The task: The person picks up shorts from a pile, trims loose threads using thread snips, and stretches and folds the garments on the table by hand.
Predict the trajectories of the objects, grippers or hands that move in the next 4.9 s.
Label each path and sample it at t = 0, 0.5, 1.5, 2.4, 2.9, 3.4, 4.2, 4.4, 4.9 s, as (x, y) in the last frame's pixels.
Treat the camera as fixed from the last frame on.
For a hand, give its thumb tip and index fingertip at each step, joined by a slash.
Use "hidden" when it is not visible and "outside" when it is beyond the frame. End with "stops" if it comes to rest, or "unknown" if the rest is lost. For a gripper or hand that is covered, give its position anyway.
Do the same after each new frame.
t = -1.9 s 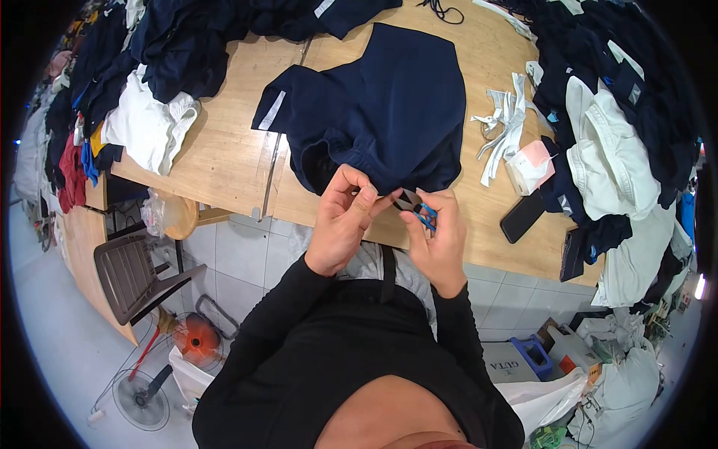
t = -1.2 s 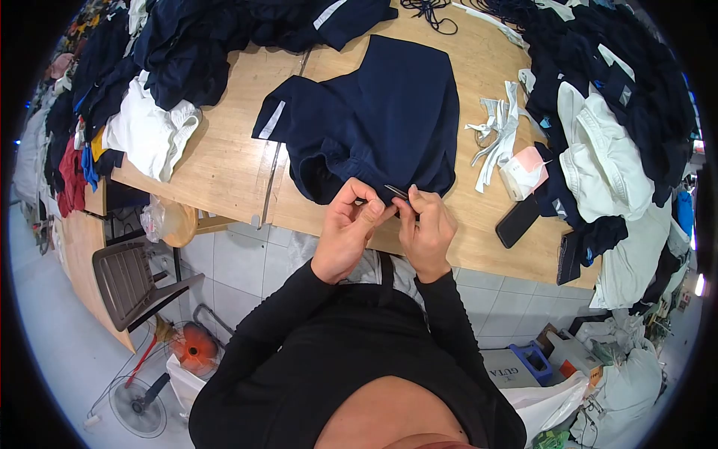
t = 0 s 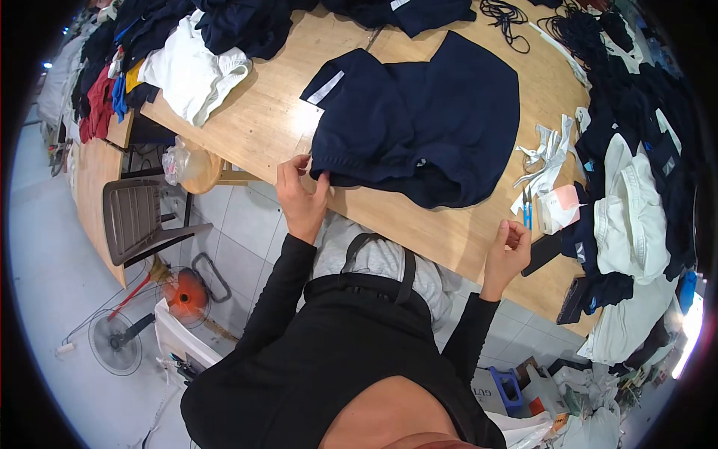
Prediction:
navy shorts with white stripes: (417, 126) (412, 133) (409, 172) (427, 190) (436, 190) (435, 190) (450, 163) (448, 160) (436, 163)
left hand: (320, 173)/(306, 158) (317, 175)/(304, 164) (288, 142)/(304, 146) (256, 153)/(272, 153) (260, 144)/(295, 135) (264, 143)/(300, 133) (253, 146)/(301, 117) (249, 147)/(295, 116) (230, 148)/(283, 108)
right hand: (502, 221)/(509, 223) (496, 204)/(505, 197) (531, 223)/(528, 209) (561, 252)/(559, 241) (561, 259)/(550, 248) (562, 260)/(548, 252) (583, 254)/(557, 200) (583, 252)/(556, 200) (584, 261)/(566, 213)

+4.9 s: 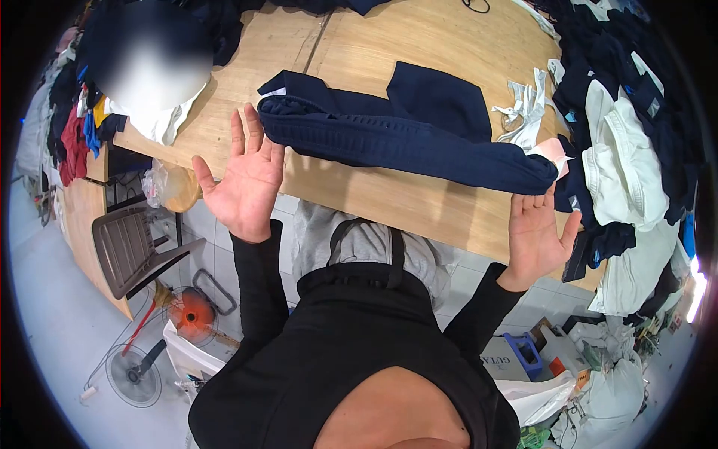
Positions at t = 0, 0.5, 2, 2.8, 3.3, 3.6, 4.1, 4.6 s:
navy shorts with white stripes: (398, 132) (389, 138) (397, 121) (389, 125) stops
blue thread snips: (516, 172) (516, 172) (450, 193) (456, 204) (441, 202) stops
left hand: (193, 159)/(238, 108) (277, 129)/(291, 124) (411, 174)/(405, 159) (403, 174)/(410, 169) (402, 187)/(414, 173) (406, 191)/(411, 182) (404, 190)/(408, 183) (383, 186)/(402, 198)
right hand: (580, 214)/(553, 166) (511, 178)/(490, 152) (424, 193)/(453, 174) (426, 198)/(454, 192) (413, 203)/(446, 193) (413, 204)/(444, 198) (413, 203)/(445, 199) (406, 203)/(441, 198)

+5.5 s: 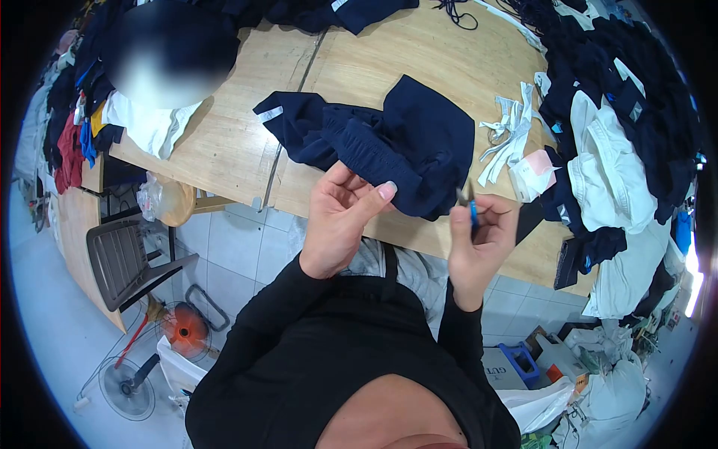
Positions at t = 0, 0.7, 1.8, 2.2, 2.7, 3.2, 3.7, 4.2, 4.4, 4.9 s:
navy shorts with white stripes: (381, 144) (383, 146) (384, 146) (383, 145) (382, 146) (384, 147) (384, 147) (383, 145) (397, 150) (396, 154)
blue thread snips: (471, 209) (441, 234) (439, 221) (440, 220) (441, 219) (453, 235) (474, 241) (515, 252) (503, 332) (535, 416)
left hand: (387, 187)/(384, 160) (402, 212)/(400, 177) (398, 207)/(387, 161) (399, 211)/(387, 161) (401, 212)/(387, 162) (403, 210)/(395, 172) (399, 207)/(391, 169) (388, 201)/(363, 147) (358, 167)/(338, 152) (349, 161)/(346, 153)
right hand: (447, 208)/(479, 198) (420, 200)/(432, 201) (414, 215)/(443, 205) (414, 214)/(442, 204) (411, 216)/(438, 205) (423, 213)/(447, 193) (443, 202)/(457, 188) (514, 223)/(485, 240) (607, 359)/(564, 367) (619, 428)/(582, 447)

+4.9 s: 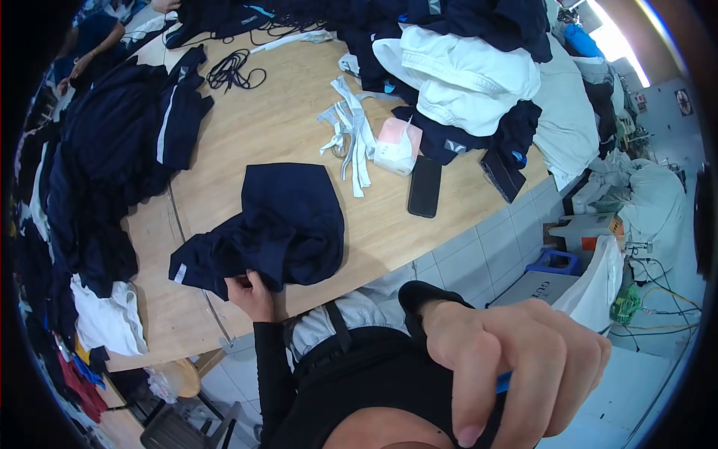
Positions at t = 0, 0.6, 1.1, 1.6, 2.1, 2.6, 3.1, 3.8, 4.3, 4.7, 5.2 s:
navy shorts with white stripes: (275, 236) (269, 235) (274, 232) (275, 236) (265, 250) (256, 254) (235, 261) (234, 219) (233, 225) (234, 217) (231, 228)
blue thread snips: (504, 382) (415, 201) (387, 204) stops
left hand: (248, 269)/(242, 266) (248, 269)/(242, 267) (246, 270)/(236, 259) (286, 288)/(275, 271) (263, 315)/(251, 320) (234, 277)/(213, 267) (176, 300)/(162, 280) (221, 321)/(204, 312) (203, 310)/(196, 297) (252, 303)/(241, 275) (207, 337)/(198, 331)
right hand: (595, 379)/(550, 418) (375, 197)/(371, 214) (382, 222)/(382, 201) (298, 273)/(292, 263) (315, 262)/(316, 252) (279, 272)/(268, 251) (330, 200)/(326, 198) (345, 247)/(334, 234) (347, 246)/(345, 238) (350, 243)/(334, 229) (344, 252)/(328, 227)

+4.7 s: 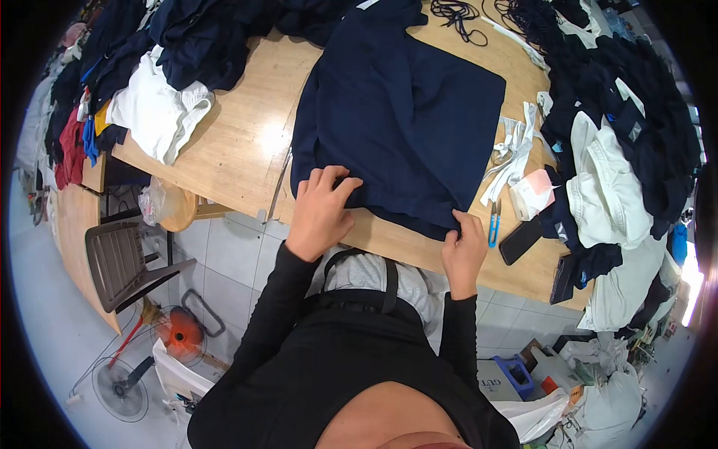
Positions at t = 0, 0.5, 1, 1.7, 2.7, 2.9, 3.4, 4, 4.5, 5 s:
navy shorts with white stripes: (393, 129) (386, 135) (387, 134) (374, 148) (358, 154) (358, 152) (364, 173) (370, 166) (375, 165) (369, 167)
left hand: (342, 211)/(359, 181) (264, 204)/(262, 192) (282, 206)/(283, 175) (335, 156)/(318, 127) (387, 214)/(409, 208) (384, 215)/(397, 206) (311, 183)/(323, 186) (295, 165)/(315, 154) (293, 169)/(317, 155) (373, 194)/(376, 180)
right hand: (457, 234)/(456, 213) (449, 237)/(461, 210) (448, 234)/(455, 212) (452, 124)/(452, 117) (397, 223)/(404, 213) (429, 213)/(425, 206) (498, 212)/(493, 207) (496, 220)/(493, 199) (498, 223)/(499, 199) (452, 234)/(455, 205)

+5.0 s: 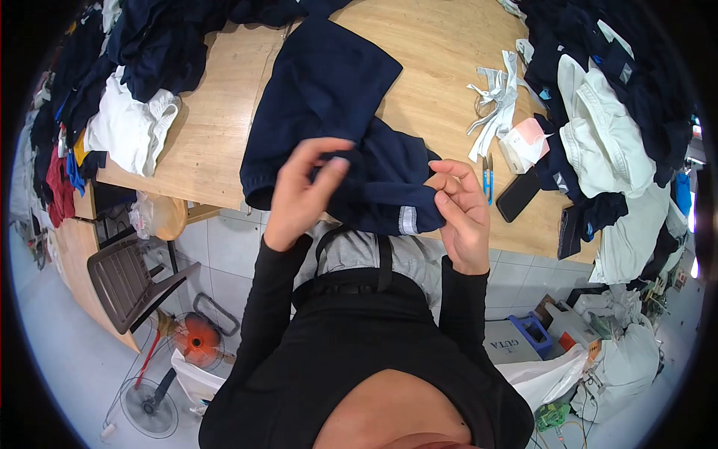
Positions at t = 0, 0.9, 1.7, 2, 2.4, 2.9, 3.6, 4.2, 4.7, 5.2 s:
navy shorts with white stripes: (334, 137) (327, 127) (330, 127) (329, 126) (330, 124) (330, 138) (342, 135) (383, 42) (396, 94) (390, 96)
blue thread snips: (488, 182) (474, 185) (418, 196) (426, 184) (453, 188) (494, 208) (489, 195) (500, 200) (515, 189) (415, 192)
left hand: (344, 164)/(345, 149) (371, 163)/(363, 117) (379, 180)/(365, 124) (384, 180)/(369, 124) (359, 197)/(385, 178) (298, 169)/(287, 192) (311, 65)/(288, 50) (281, 22)/(279, 2) (319, 161)/(317, 140) (309, 151)/(307, 138)
right hand: (436, 195)/(434, 163) (479, 192)/(481, 178) (397, 191)/(412, 187) (415, 189)/(429, 179) (432, 182)/(438, 166) (475, 186)/(492, 193) (461, 193)/(468, 180) (489, 176)/(485, 173) (500, 173)/(487, 172) (405, 181)/(412, 172)

